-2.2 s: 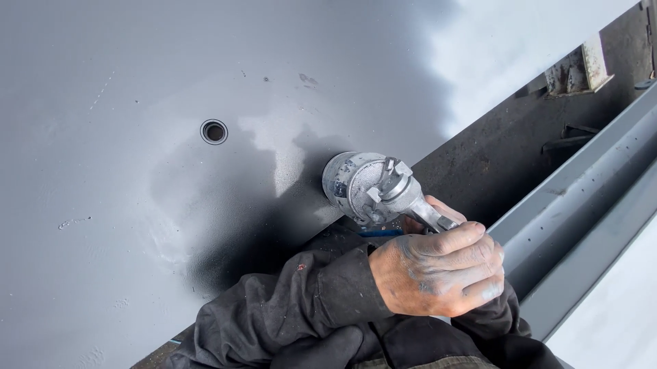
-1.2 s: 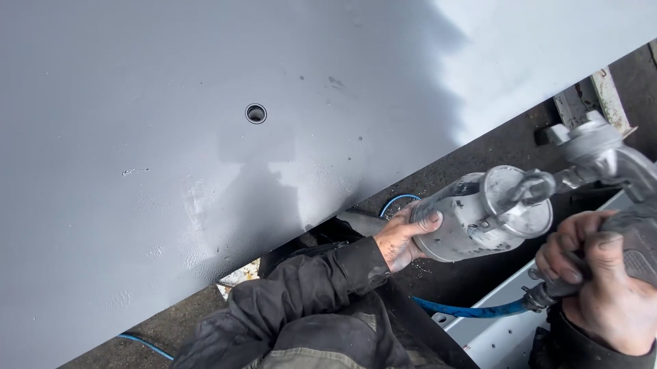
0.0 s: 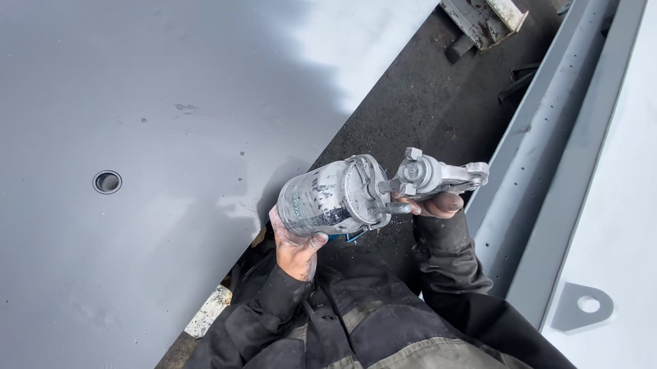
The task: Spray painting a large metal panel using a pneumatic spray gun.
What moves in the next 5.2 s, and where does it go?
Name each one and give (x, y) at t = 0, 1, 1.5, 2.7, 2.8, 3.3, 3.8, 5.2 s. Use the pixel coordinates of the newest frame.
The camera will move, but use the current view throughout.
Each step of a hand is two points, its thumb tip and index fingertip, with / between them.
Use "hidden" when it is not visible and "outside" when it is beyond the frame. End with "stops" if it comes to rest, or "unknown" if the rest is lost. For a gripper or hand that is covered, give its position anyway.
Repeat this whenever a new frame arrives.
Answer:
silver pneumatic spray gun with paint cup: (378, 191) (373, 193) (375, 193) (391, 190) (393, 190) (401, 192) (409, 198) (392, 176)
left hand: (324, 235)/(285, 201) (329, 234)/(290, 204) (329, 240)/(285, 207) (335, 235)/(304, 211) (335, 235)/(307, 212) (342, 237)/(318, 214) (344, 240)/(318, 214) (320, 218)/(308, 198)
right hand: (444, 200)/(401, 177) (444, 207)/(423, 201) (460, 208)/(428, 196) (455, 201)/(436, 202) (454, 201)/(437, 204) (452, 206)/(436, 208) (485, 221)/(432, 203) (483, 205)/(457, 183)

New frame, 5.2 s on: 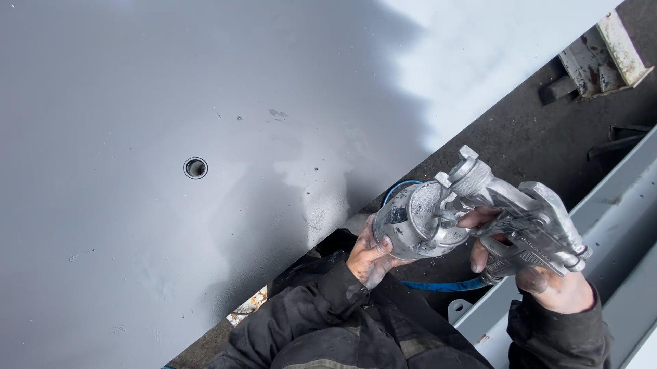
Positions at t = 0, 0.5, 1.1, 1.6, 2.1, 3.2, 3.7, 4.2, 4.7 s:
silver pneumatic spray gun with paint cup: (474, 212) (486, 158) (477, 38) outside (406, 20) (394, 145) (446, 203) (450, 214) (453, 214)
left hand: (384, 231)/(372, 209) (387, 189)/(393, 175) (384, 109)/(415, 112) (366, 74)/(397, 82) (341, 102)/(376, 96) (328, 193)/(335, 178) (371, 226)/(357, 195) (377, 234)/(359, 198) (376, 235)/(360, 203)
right hand: (580, 270)/(549, 239) (545, 186)/(524, 138) (542, 1)/(483, 14) outside outside (403, 168)/(406, 159) (472, 237)/(464, 220) (495, 244)/(496, 231) (502, 246)/(494, 232)

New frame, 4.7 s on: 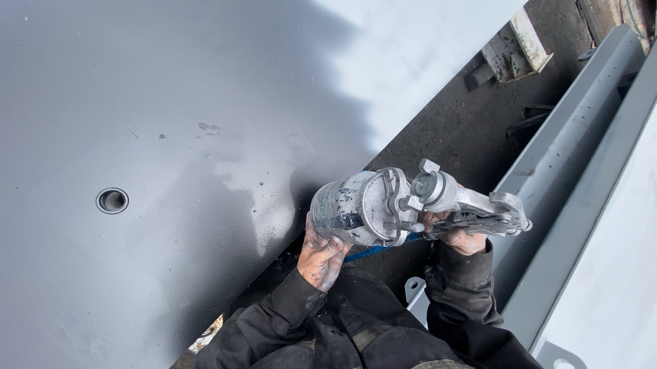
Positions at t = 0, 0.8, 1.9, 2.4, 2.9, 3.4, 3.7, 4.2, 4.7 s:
silver pneumatic spray gun with paint cup: (411, 207) (415, 204) (414, 209) (413, 208) (412, 208) (389, 136) (388, 61) (347, 33) (267, 71)
left hand: (341, 239)/(320, 208) (342, 238)/(323, 208) (342, 240)/(321, 208) (343, 241)/(323, 211) (341, 240)/(326, 211) (326, 188)/(348, 179) (317, 128)/(348, 128) (283, 109)/(316, 105) (234, 153)/(276, 134)
right hand: (459, 233)/(451, 219) (446, 243)/(439, 226) (451, 245)/(453, 231) (454, 238)/(452, 226) (455, 262)/(432, 216) (417, 161)/(400, 138) (420, 37)/(389, 36) outside/(355, 9) (260, 37)/(276, 68)

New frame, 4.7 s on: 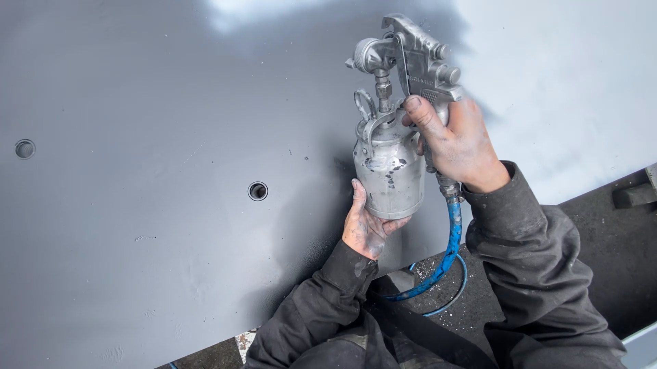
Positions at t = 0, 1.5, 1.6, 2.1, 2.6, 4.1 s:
silver pneumatic spray gun with paint cup: (403, 121) (448, 152) (453, 146) (500, 110) (475, 97) (391, 169)
left hand: (358, 175)/(391, 173) (377, 194)/(399, 201) (382, 194)/(407, 196) (419, 160)/(443, 171) (402, 148)/(424, 154) (339, 206)/(364, 209)
right hand: (412, 93)/(413, 116) (453, 154)/(453, 154) (463, 149)/(463, 145) (520, 90)/(508, 97) (488, 70)/(493, 73) (393, 169)/(399, 169)

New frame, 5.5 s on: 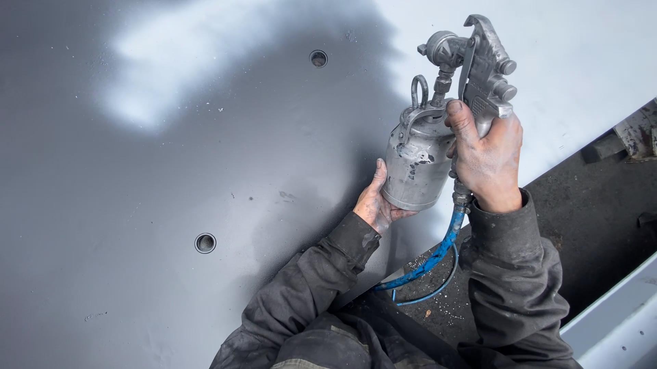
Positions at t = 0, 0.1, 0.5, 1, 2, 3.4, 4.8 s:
silver pneumatic spray gun with paint cup: (449, 116) (457, 116) (441, 110) (409, 105) (345, 128) (449, 108) (360, 136)
left hand: (380, 160)/(401, 173) (387, 160)/(407, 174) (380, 158)/(401, 172) (356, 158)/(378, 169) (305, 180)/(337, 181) (379, 152)/(396, 165) (322, 186)/(350, 191)
right hand: (453, 96)/(451, 124) (461, 96)/(459, 123) (448, 89)/(447, 117) (414, 85)/(417, 112) (338, 106)/(359, 120) (461, 86)/(456, 119) (359, 119)/(372, 140)

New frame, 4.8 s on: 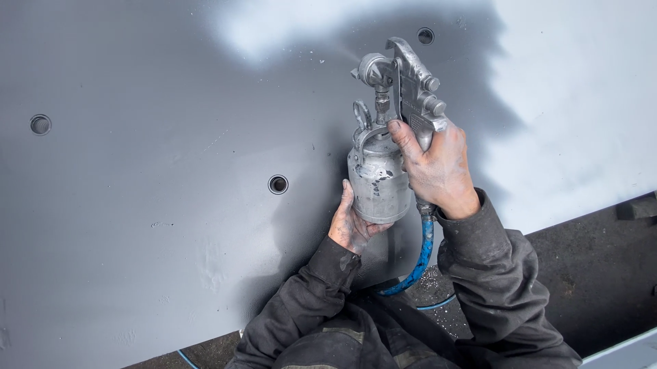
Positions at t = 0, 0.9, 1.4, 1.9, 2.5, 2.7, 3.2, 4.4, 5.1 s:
silver pneumatic spray gun with paint cup: (392, 133) (398, 143) (443, 135) (497, 131) (496, 137) (484, 134) (441, 124) (385, 143) (473, 131)
left hand: (347, 178)/(373, 187) (347, 187)/(375, 191) (379, 175)/(401, 187) (415, 168)/(432, 185) (420, 171)/(437, 188) (411, 171)/(428, 188) (380, 170)/(399, 185) (341, 189)/(370, 196) (394, 172)/(416, 188)
right hand: (395, 114)/(404, 137) (390, 131)/(413, 134) (443, 127)/(452, 134) (501, 112)/(504, 130) (504, 112)/(504, 137) (492, 109)/(493, 133) (446, 103)/(450, 126) (380, 126)/(400, 130) (481, 112)/(483, 129)

